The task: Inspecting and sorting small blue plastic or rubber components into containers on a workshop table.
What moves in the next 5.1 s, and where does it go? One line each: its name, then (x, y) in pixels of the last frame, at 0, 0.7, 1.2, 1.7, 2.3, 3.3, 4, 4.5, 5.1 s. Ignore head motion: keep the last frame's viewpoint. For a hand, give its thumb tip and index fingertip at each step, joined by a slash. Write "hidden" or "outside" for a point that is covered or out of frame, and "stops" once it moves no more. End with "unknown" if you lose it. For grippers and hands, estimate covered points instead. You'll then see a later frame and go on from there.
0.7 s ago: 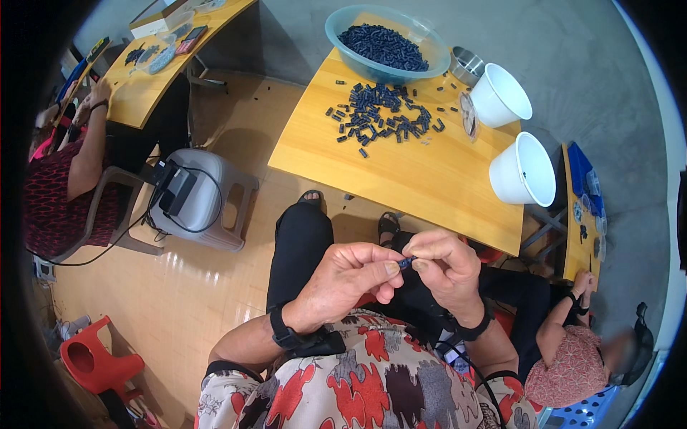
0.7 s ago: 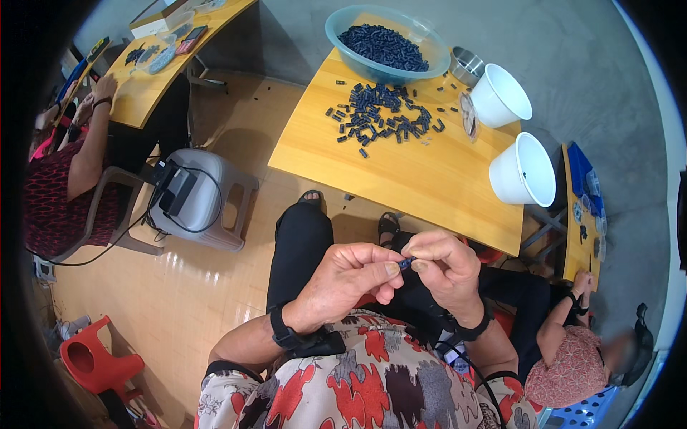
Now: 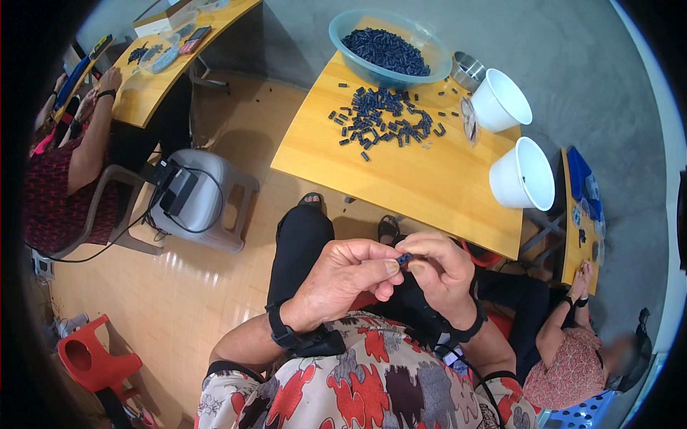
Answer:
small dark blue plastic component: (403, 260) (404, 255) (400, 250) (396, 247) (399, 261) stops
right hand: (407, 264)/(408, 251) (394, 258)/(405, 234) (393, 257)/(399, 234) (401, 261)/(396, 234) (405, 262)/(403, 252) (410, 265)/(407, 254) (408, 270)/(410, 252) (406, 270)/(407, 256) (389, 269)/(403, 249)

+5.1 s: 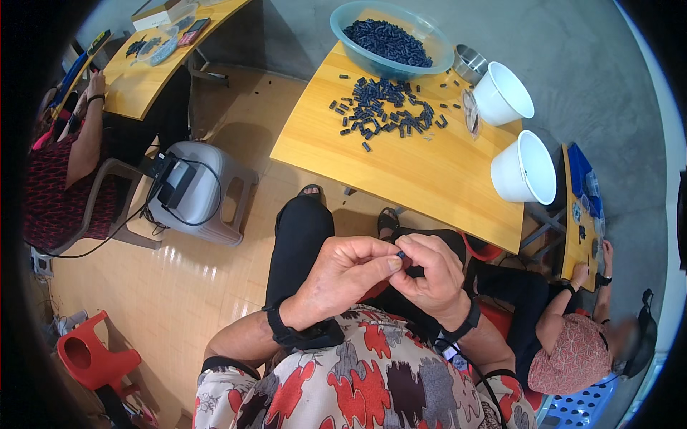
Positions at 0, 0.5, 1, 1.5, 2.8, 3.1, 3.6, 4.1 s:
small dark blue plastic component: (400, 254) (421, 231) (438, 211) hidden hidden hidden hidden hidden
small dark blue plastic component: (438, 124) (438, 124) (438, 124) (438, 124) (405, 174) (384, 206) (377, 213) (375, 216)
left hand: (391, 265)/(399, 260) (392, 253)/(403, 252) (381, 232)/(393, 228) (371, 221)/(381, 220) (372, 211)/(380, 207) (374, 215)/(379, 211) (369, 218)/(374, 216) (368, 225)/(373, 220)
right hand: (391, 261)/(406, 240) (390, 251)/(402, 232) (434, 217)/(443, 197) (531, 165)/(539, 150) (405, 184)/(406, 179) (386, 214)/(388, 207) (427, 161)/(430, 154) (431, 141)/(429, 138)

